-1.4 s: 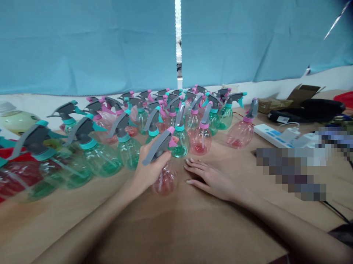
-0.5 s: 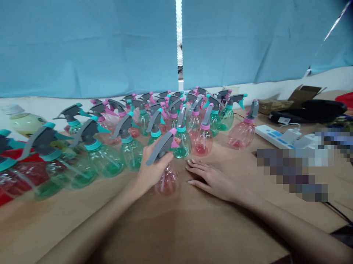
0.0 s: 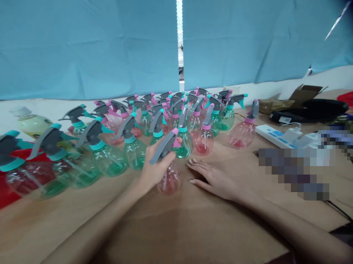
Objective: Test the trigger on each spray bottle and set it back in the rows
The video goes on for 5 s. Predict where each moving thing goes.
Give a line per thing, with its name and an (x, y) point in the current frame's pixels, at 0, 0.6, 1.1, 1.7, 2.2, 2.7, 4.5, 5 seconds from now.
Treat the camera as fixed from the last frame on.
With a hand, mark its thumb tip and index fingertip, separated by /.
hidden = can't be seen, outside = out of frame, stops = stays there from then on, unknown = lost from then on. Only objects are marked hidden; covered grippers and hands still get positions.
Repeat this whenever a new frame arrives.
pink spray bottle: (168, 169) (168, 171) (168, 172) (175, 173) (234, 165) (240, 141) (224, 129) (224, 129)
pink spray bottle: (244, 128) (244, 128) (244, 128) (244, 128) (244, 128) (244, 128) hidden (243, 156)
left hand: (172, 153)/(174, 152) (173, 154)/(177, 153) (174, 153)/(176, 151) (179, 153)/(183, 147) (247, 149)/(243, 138) (235, 151)/(225, 135) (231, 168)/(231, 162) (252, 163)/(242, 141)
right hand: (192, 183)/(187, 166) (192, 183)/(189, 162) (193, 179)/(188, 162) (188, 195)/(185, 166) (223, 186)/(223, 155) (234, 155)/(236, 132) unknown

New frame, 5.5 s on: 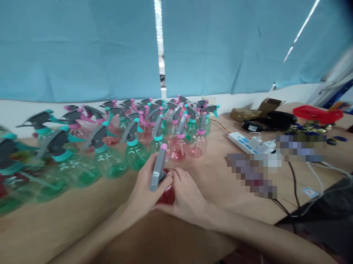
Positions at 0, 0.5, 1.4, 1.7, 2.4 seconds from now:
pink spray bottle: (164, 183) (136, 193) stops
left hand: (170, 172)/(169, 155) (136, 182)/(144, 170) (137, 184)/(141, 178) (138, 181)/(146, 175) (140, 178)/(145, 175)
right hand: (151, 207)/(162, 180) (148, 212)/(148, 182) (152, 217)/(149, 182) (151, 215)/(150, 183) (157, 199)/(157, 179)

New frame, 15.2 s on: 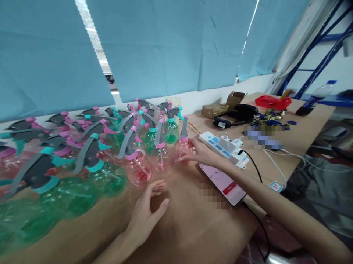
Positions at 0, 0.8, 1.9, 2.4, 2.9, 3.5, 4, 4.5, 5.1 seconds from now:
pink spray bottle: (184, 145) (187, 152) stops
left hand: (165, 198)/(163, 184) (145, 213)/(147, 199) unknown
right hand: (181, 158)/(183, 141) (157, 221)/(155, 194) unknown

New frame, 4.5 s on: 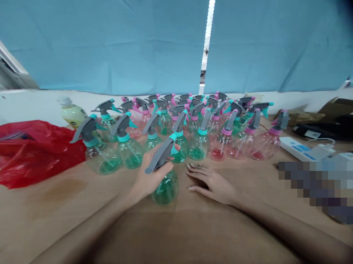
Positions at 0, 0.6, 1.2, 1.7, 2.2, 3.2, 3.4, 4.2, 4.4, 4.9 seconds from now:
left hand: (172, 162)/(180, 147) (170, 162)/(176, 156) (170, 163)/(174, 159) (174, 161)/(178, 150) (174, 160)/(179, 148) (175, 159)/(178, 148) (174, 158)/(178, 150) (174, 159)/(178, 154) (175, 159)/(179, 150) (171, 163)/(175, 159)

